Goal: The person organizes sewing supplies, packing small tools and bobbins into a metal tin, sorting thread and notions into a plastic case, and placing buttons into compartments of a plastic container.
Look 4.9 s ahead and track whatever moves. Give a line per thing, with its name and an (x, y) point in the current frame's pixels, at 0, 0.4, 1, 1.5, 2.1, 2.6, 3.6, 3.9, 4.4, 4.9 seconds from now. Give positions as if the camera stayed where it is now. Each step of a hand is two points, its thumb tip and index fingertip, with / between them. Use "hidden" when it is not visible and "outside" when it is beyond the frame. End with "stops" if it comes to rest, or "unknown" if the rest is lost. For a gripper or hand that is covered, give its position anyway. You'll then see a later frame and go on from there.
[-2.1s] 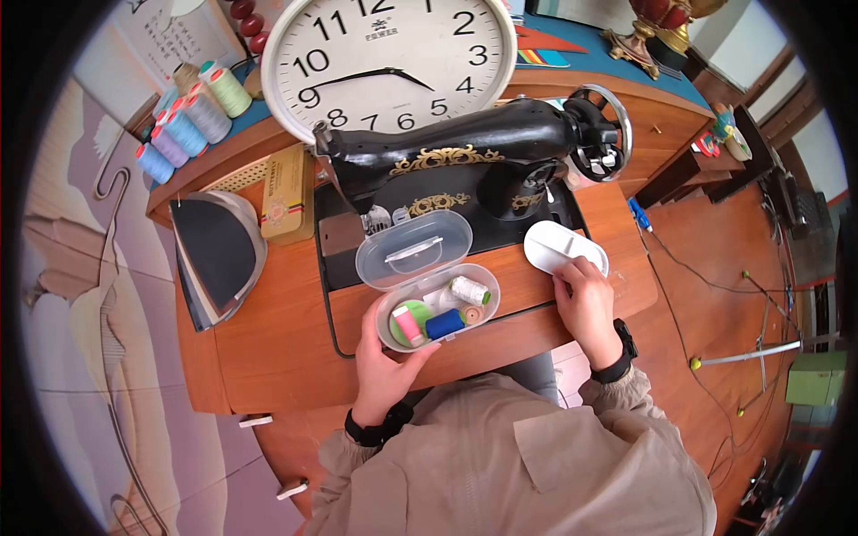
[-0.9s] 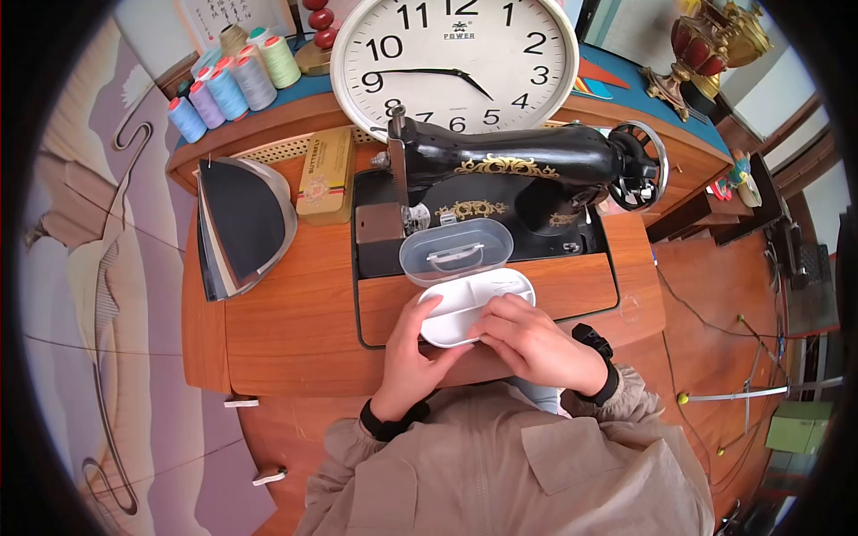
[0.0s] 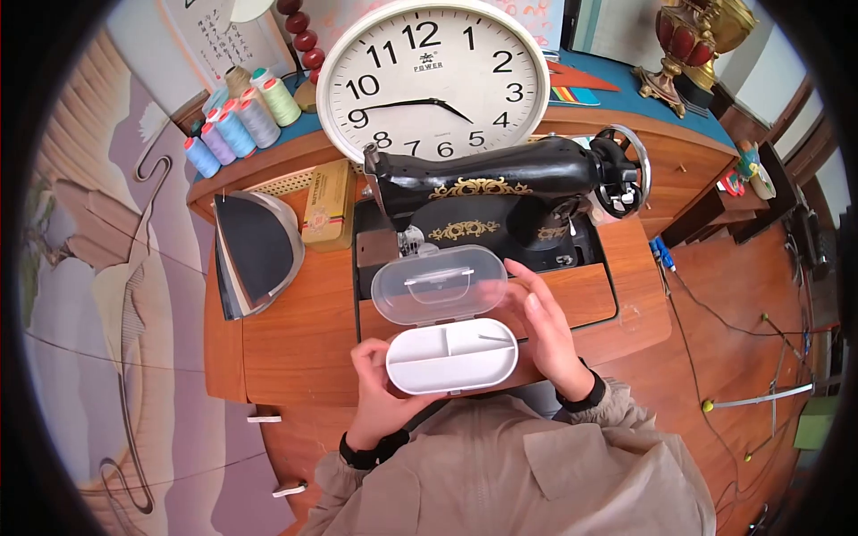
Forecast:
oval clear plastic case with handled lid: (445, 316) (390, 308) (305, 179) stops
white oval divider tray: (452, 356) (390, 310) (303, 176) stops
rectangular clear plastic box with label: (602, 214) (602, 214) (602, 214) (602, 214) hidden hidden hidden (655, 201) (587, 324) (454, 316)
left hand: (444, 392)/(394, 337) (396, 356)/(327, 302) (324, 204)/(264, 186) (331, 213)/(264, 185) (364, 321)/(304, 283) (377, 340)/(318, 307) (367, 357)/(322, 325) (370, 359)/(331, 328) (472, 366)/(446, 308) (444, 366)/(428, 313)
right hand: (527, 293)/(502, 265) (526, 326)/(513, 306) (516, 347)/(517, 317) (652, 230)/(658, 209) (617, 199)/(622, 172) (614, 202)/(616, 176) (609, 211)/(631, 165) (642, 237)/(680, 204) (603, 383)/(631, 312) (504, 358)/(480, 333)

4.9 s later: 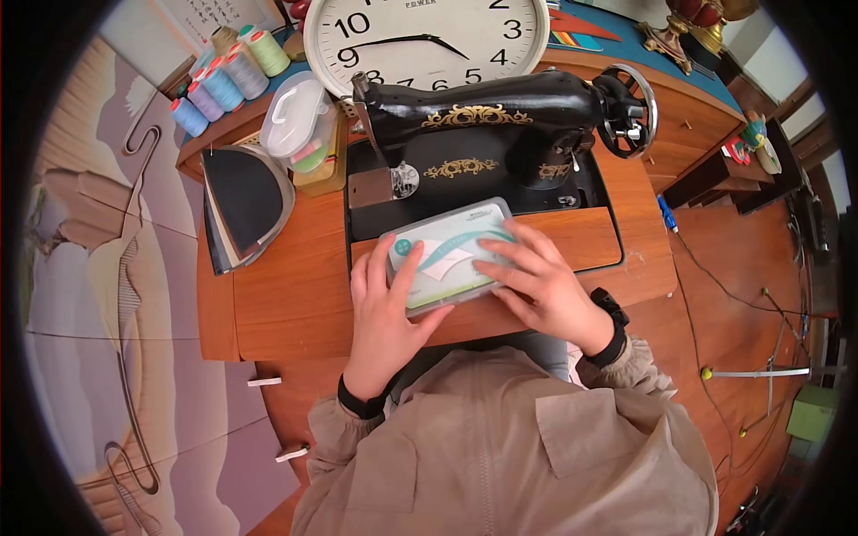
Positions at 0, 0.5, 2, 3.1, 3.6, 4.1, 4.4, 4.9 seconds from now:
left hand: (441, 308)/(422, 248) (445, 300)/(421, 241) (452, 300)/(423, 240) (447, 298)/(425, 236) (442, 296)/(425, 234) (442, 296)/(425, 234) (442, 296)/(424, 234) (437, 312)/(395, 229)
right hand: (505, 299)/(479, 269) (497, 309)/(480, 298) (483, 294)/(482, 263) (477, 298)/(467, 272) (466, 296)/(461, 271) (465, 294)/(461, 273) (468, 303)/(462, 266) (497, 292)/(521, 216)

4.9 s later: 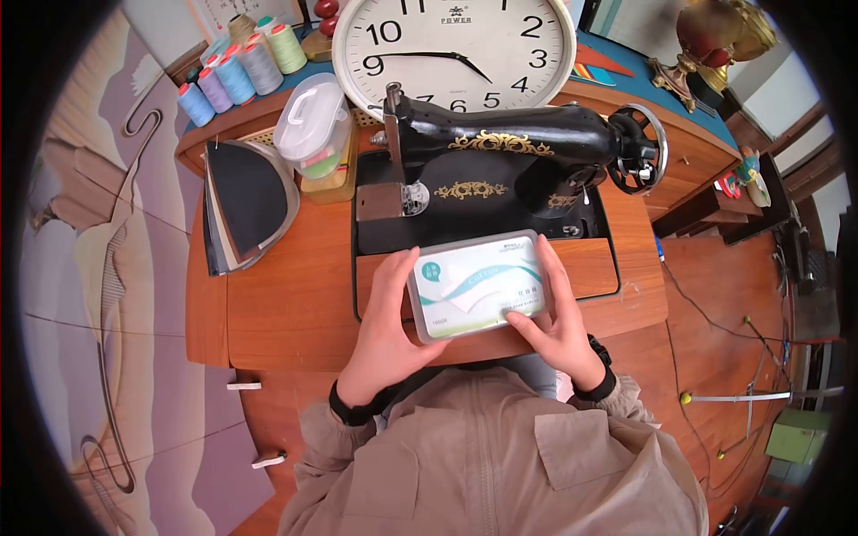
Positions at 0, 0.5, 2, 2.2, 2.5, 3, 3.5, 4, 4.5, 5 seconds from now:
rectangular clear plastic box with label: (479, 284) (490, 297) (475, 285) (474, 286) (476, 286) (479, 283) (477, 283) (474, 292) (475, 303) (477, 303)
left hand: (446, 333)/(413, 249) (445, 349)/(435, 300) (456, 336)/(442, 266) (456, 335)/(441, 265) (457, 335)/(441, 266) (456, 334)/(442, 266) (458, 336)/(442, 266) (446, 329)/(436, 266) (447, 348)/(429, 263) (444, 364)/(405, 258)
right hand: (506, 317)/(535, 246) (522, 338)/(567, 285) (498, 332)/(501, 278) (498, 331)/(500, 279) (498, 331)/(501, 281) (492, 331)/(503, 280) (497, 330)/(506, 280) (496, 320)/(497, 294) (497, 319)/(500, 291) (547, 256)/(543, 227)

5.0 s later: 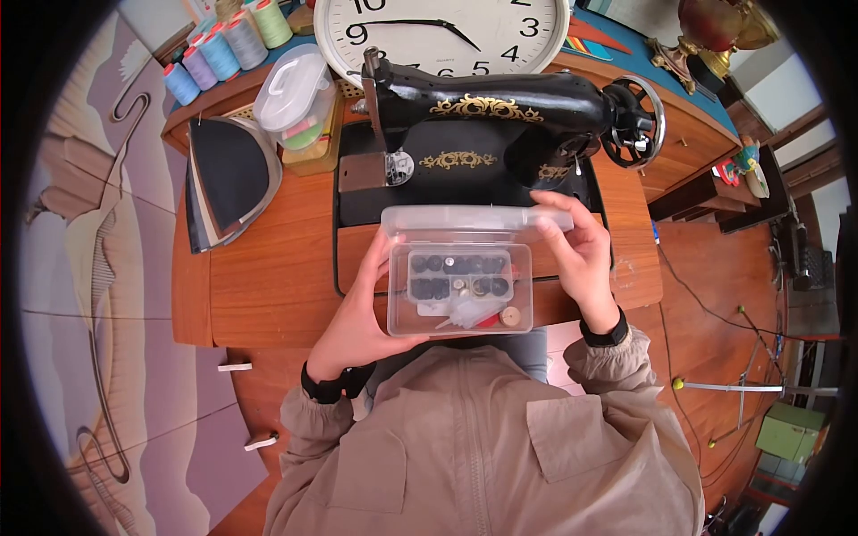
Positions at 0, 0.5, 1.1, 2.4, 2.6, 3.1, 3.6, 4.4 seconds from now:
rectangular clear plastic box with label: (460, 275) (463, 256) (466, 259) (463, 252) (462, 252) (465, 254) (443, 246) (439, 248)
small clear compartment case of buttons: (460, 276) (463, 280) (455, 284) (583, 225) (591, 240) (555, 242) (572, 243) (579, 246)
small purple thread spool: hidden hidden hidden (467, 283) (467, 283) (467, 283) (467, 283) (450, 297)
left hand: (425, 340)/(384, 226) (430, 341)/(402, 238) (436, 340)/(430, 262) (438, 340)/(413, 244) (436, 340)/(414, 246) (440, 342)/(418, 253) (424, 333)/(392, 248) (423, 334)/(388, 256)
right hand: (534, 226)/(531, 195) (499, 300)/(507, 279) (499, 310)/(489, 269) (604, 266)/(613, 248) (603, 276)/(611, 264) (552, 271)/(558, 251) (571, 274)/(577, 245) (461, 325)/(434, 294)

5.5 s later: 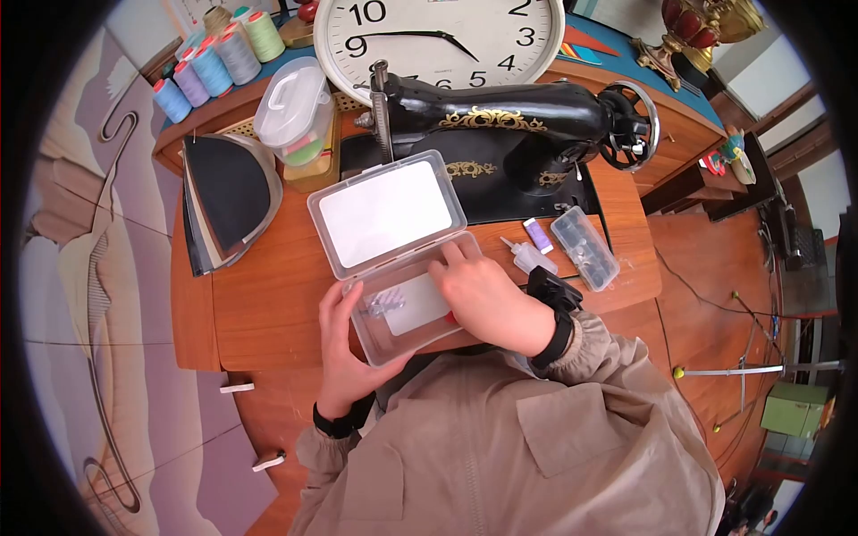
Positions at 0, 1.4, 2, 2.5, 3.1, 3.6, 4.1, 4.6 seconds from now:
rectangular clear plastic box with label: (402, 261) (410, 265) (403, 265) (404, 263) (402, 264) (364, 271) stops
small red oval piece: (452, 318) (452, 318) (452, 318) (452, 318) (452, 318) (452, 318) (416, 322) (377, 340)
small clear plastic bag of notions: (383, 303) (383, 303) (383, 303) (383, 303) (383, 303) (383, 303) (383, 303) (348, 347)
left hand: (403, 351)/(358, 282) (407, 358)/(371, 295) (405, 357)/(365, 294) (405, 355)/(368, 295) (403, 354)/(366, 295) (374, 362)/(327, 305) stops
right hand: (456, 290)/(448, 274) (465, 320)/(460, 304) (415, 323)/(398, 309) (410, 333)/(389, 310) (411, 334)/(408, 324) (471, 245)/(472, 240) (425, 318)/(421, 317) (389, 340)/(386, 330)

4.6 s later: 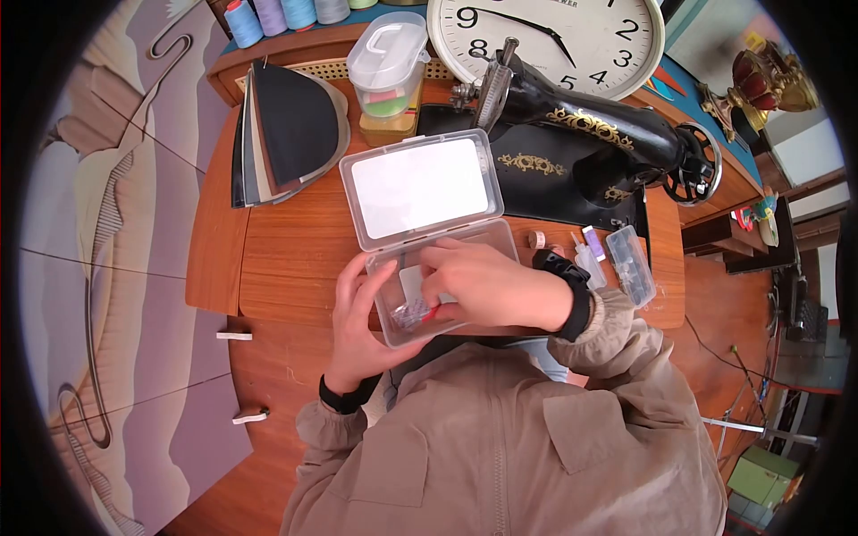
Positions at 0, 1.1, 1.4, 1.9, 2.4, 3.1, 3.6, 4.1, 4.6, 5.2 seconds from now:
small translucent oil bottle: (589, 264) (589, 264) (589, 264) (589, 264) (593, 268) (553, 267) (476, 260) stops
small purple thread spool: (594, 243) (594, 243) (594, 243) (594, 243) (594, 243) (594, 243) (594, 243) (594, 243) (589, 236) (544, 238)
small red oval piece: (430, 312) (462, 269) (528, 269) (520, 276) stops
small clear plastic bag of notions: (409, 314) (437, 261) (521, 259) stops
right hand: (445, 315)/(444, 303) (459, 275)/(463, 269) (536, 269)/(542, 266) (580, 274)/(584, 264) (587, 290)/(603, 274) (551, 296)/(575, 282) (537, 249)/(539, 237) (540, 244)/(540, 228) (585, 253)/(589, 238) (555, 255)/(551, 237)

